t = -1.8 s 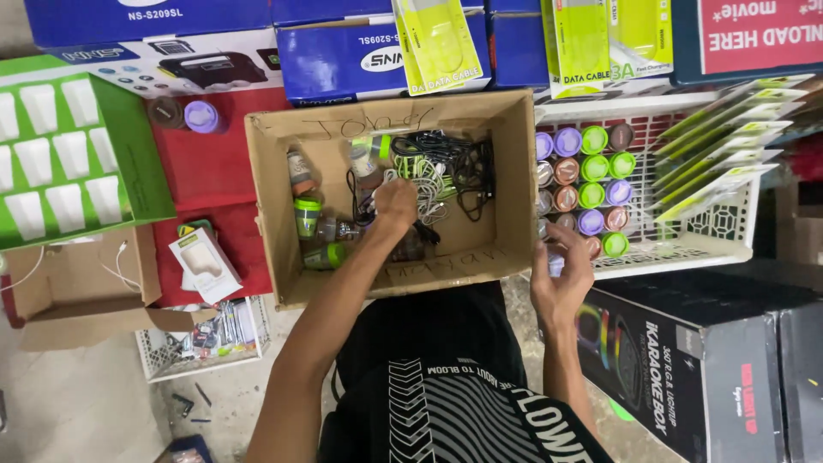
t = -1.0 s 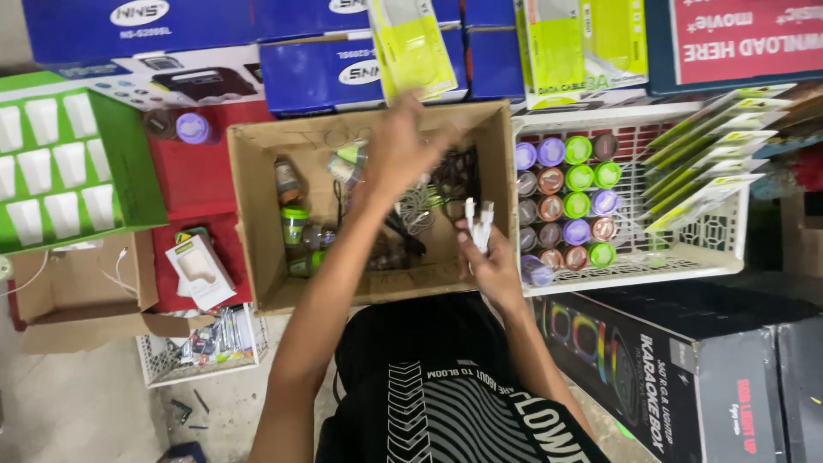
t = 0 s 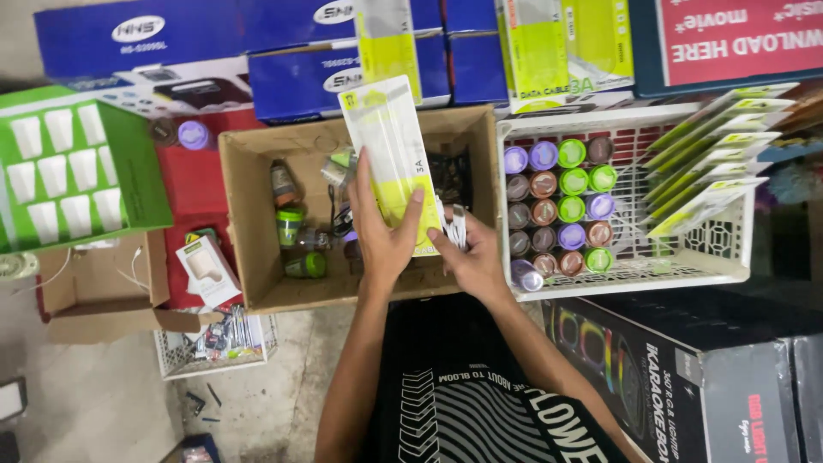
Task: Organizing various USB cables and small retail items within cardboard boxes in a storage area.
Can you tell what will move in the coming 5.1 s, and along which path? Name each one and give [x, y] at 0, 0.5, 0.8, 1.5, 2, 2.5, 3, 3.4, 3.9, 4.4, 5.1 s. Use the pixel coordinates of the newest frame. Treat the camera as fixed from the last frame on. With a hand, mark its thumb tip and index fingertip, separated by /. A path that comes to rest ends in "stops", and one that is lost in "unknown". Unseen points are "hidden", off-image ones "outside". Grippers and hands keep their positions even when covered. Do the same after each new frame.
white USB cable: [454, 229] [384, 316] [424, 268] [407, 220] [421, 229] [466, 209] [427, 241] [412, 236] [422, 225] hidden hidden
white and yellow data cable package: [392, 165] [346, 237] [346, 282] [374, 321] [383, 324] [386, 326] [377, 297] [348, 330] [325, 299] [324, 285] [346, 269]
clear plastic blister tray: hidden [297, 150] [342, 167] [407, 211] [426, 223] [464, 211] [430, 240] [417, 234] [428, 220] [411, 226] [410, 229]
left hand: [418, 193]/[363, 152] [314, 196]/[332, 180] [314, 222]/[362, 189] [375, 248]/[398, 272] [388, 256]/[429, 261] [386, 256]/[403, 261] [324, 249]/[366, 222] [375, 246]/[378, 201] [408, 248]/[393, 202] [405, 240]/[370, 214] [374, 298]/[360, 249]
right hand: [431, 236]/[433, 215] [383, 323]/[381, 287] [422, 258]/[410, 243] [411, 199]/[439, 138] [433, 183]/[426, 156] [500, 166]/[491, 157] [450, 190]/[439, 178] [441, 183]/[438, 169] [435, 190]/[430, 176] [414, 215]/[405, 208] [418, 215]/[397, 213]

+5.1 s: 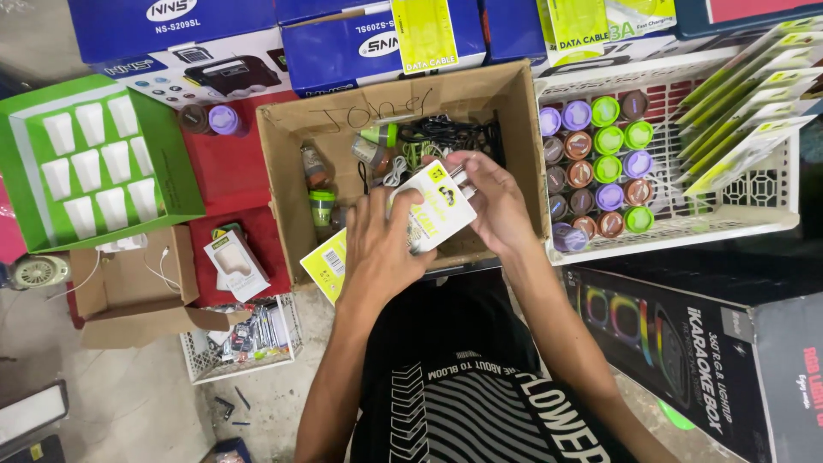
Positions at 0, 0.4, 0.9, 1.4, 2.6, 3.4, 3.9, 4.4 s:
white USB cable: hidden hidden [405, 219] [420, 224] [421, 213] [427, 243] [483, 182] hidden
white and yellow data cable package: [399, 225] [403, 225] [392, 239] [409, 252] [408, 248] [428, 223] [472, 159] outside
clear plastic blister tray: [463, 177] [438, 188] [411, 199] [427, 197] [430, 188] [429, 225] [479, 174] hidden
left hand: [428, 252]/[417, 197] [438, 248]/[426, 192] [396, 222]/[417, 207] [400, 205]/[457, 204] [374, 183]/[453, 192] [392, 171]/[439, 161] [453, 142]/[485, 120] [577, 134]/[571, 111]
right hand: [470, 162]/[449, 162] [478, 169]/[437, 156] [426, 220]/[429, 156] [435, 200]/[447, 144] [435, 193]/[455, 129] [434, 238]/[428, 192] [479, 215]/[500, 173] [767, 172]/[801, 169]

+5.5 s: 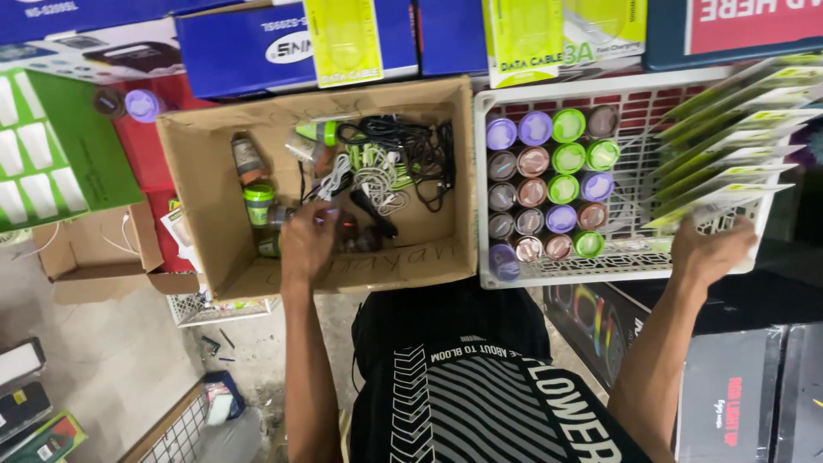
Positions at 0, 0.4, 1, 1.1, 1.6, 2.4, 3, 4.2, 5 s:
black coiled USB cable: [374, 215] [385, 225] [402, 192] [409, 191] [471, 262] [545, 251] [545, 241] [495, 202] [395, 213]
yellow data cable package with orange stripe: [527, 35] [527, 35] [527, 35] [527, 35] [527, 35] outside [408, 27] stops
yellow fast charging cable package: hidden hidden hidden hidden hidden outside outside [425, 78] [349, 208]
left hand: [333, 212]/[327, 204] [381, 207]/[378, 210] [397, 206]/[387, 196] [410, 207]/[399, 196] [417, 129]/[411, 121] [443, 45]/[449, 49] [515, 22]/[483, 29] [422, 140]/[397, 105] [372, 246]/[355, 225]
right hand: [703, 218]/[735, 219] [633, 204]/[636, 199] [525, 247]/[524, 241] [486, 246]/[487, 233] [468, 240]/[461, 231] [543, 231]/[534, 222] [545, 221]/[534, 214] [492, 181]/[479, 175] [378, 220]/[363, 189]

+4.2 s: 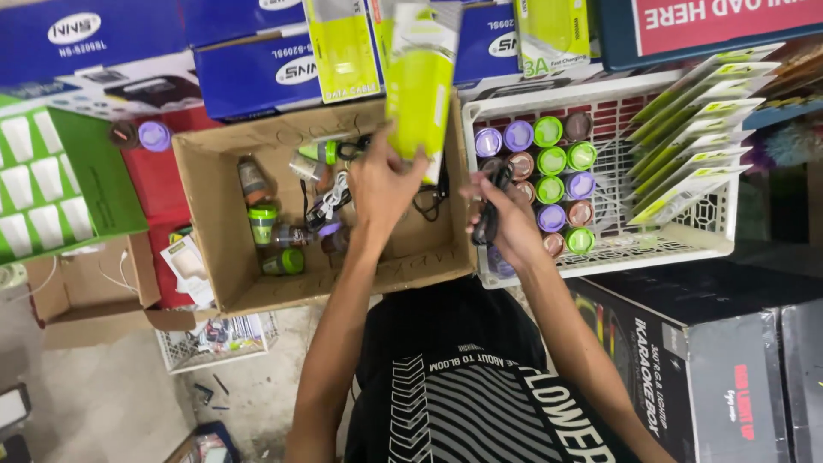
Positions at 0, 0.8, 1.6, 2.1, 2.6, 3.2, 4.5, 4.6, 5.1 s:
black coiled USB cable: [490, 203] [404, 216] [349, 288] [388, 238] [335, 211] [330, 229] [376, 210] [379, 206] [350, 268]
yellow fast charging cable package: [420, 93] [364, 209] [319, 258] [317, 295] [330, 324] [326, 325] [301, 282] [306, 278] [321, 318]
clear plastic blister tray: hidden hidden [293, 180] [323, 192] [342, 225] [345, 221] [380, 206] [386, 203] [352, 249]
left hand: [418, 152]/[394, 123] [380, 252]/[362, 234] [324, 235]/[336, 234] [330, 253]/[337, 239] [352, 282]/[360, 265] [348, 283]/[354, 275] [352, 259]/[303, 231] [375, 294]/[309, 229] [330, 288]/[379, 274]
right hand: [485, 185]/[473, 181] [386, 224]/[368, 199] [323, 302]/[337, 246] [386, 225]/[392, 177] [325, 206]/[321, 167] [342, 226]/[316, 210] [378, 220]/[378, 175] [381, 213]/[386, 171] [369, 241]/[360, 195]

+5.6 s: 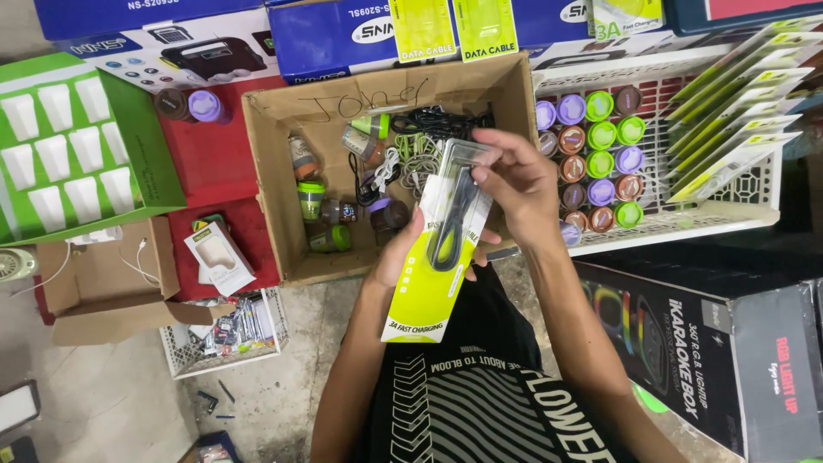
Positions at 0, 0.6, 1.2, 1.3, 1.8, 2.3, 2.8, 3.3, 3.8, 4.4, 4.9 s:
black coiled USB cable: [454, 219] [438, 257] [459, 226] [472, 220] hidden hidden hidden hidden hidden hidden hidden
yellow fast charging cable package: [435, 260] [436, 251] [446, 215] [458, 204] outside [747, 175] [733, 184] [733, 178] stops
clear plastic blister tray: [458, 199] [438, 251] [457, 222] [470, 216] hidden hidden hidden hidden hidden hidden hidden
dark brown cable: hidden hidden hidden hidden hidden hidden hidden [449, 188] [448, 193] [447, 202] [412, 212]
left hand: [412, 210]/[475, 204] [408, 194]/[455, 190] [444, 192]/[446, 158] [458, 188]/[458, 152] [515, 173]/[513, 150] [472, 178]/[473, 168] [408, 188]/[408, 183] [452, 198]/[452, 178] [461, 167]/[470, 156] [438, 188]/[438, 190] [374, 197]/[387, 200]
right hand: [475, 173]/[479, 136] [453, 216]/[445, 197] [449, 242]/[466, 193] [468, 240]/[489, 199] [774, 184]/[819, 179] [729, 187]/[757, 192] [705, 195]/[734, 200] [715, 207]/[759, 190] [639, 200]/[659, 184] [456, 217]/[451, 184] [443, 240]/[439, 223]

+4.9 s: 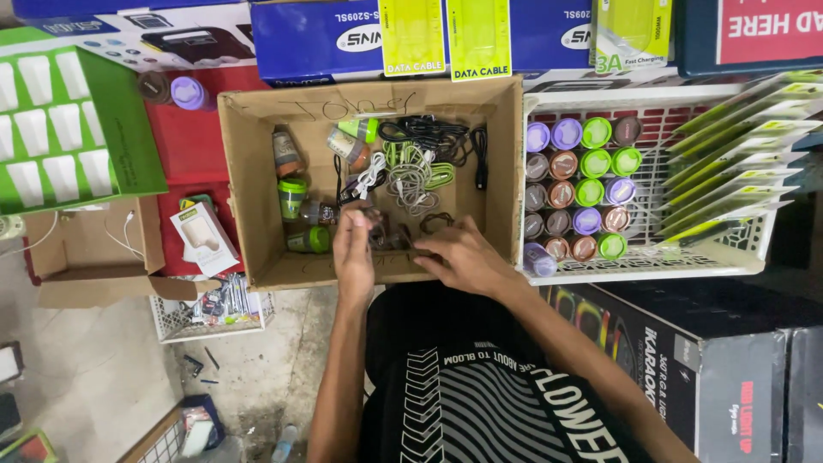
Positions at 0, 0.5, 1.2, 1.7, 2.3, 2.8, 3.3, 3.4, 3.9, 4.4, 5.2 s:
dark brown cable: [392, 233] [385, 221] [418, 241] [420, 248] [407, 213] [336, 194] [422, 235] [406, 225] [369, 219] [407, 237] [383, 233]
left hand: [355, 215]/[368, 218] [361, 197]/[361, 196] [407, 214]/[423, 230] [417, 214]/[437, 239] [408, 202]/[415, 193] [351, 170]/[346, 172] [450, 236]/[434, 226] [420, 212]/[432, 203] [314, 191]/[345, 192] [433, 238]/[410, 232] [353, 206]/[378, 214]
right hand: [421, 265]/[419, 246] [417, 279]/[418, 269] [432, 237]/[433, 234] [431, 228]/[438, 215] [425, 221]/[422, 217] [419, 299]/[425, 289] [458, 199]/[462, 195] [453, 199]/[459, 194] [415, 273]/[415, 262] [476, 280]/[468, 276] [429, 258]/[422, 264]

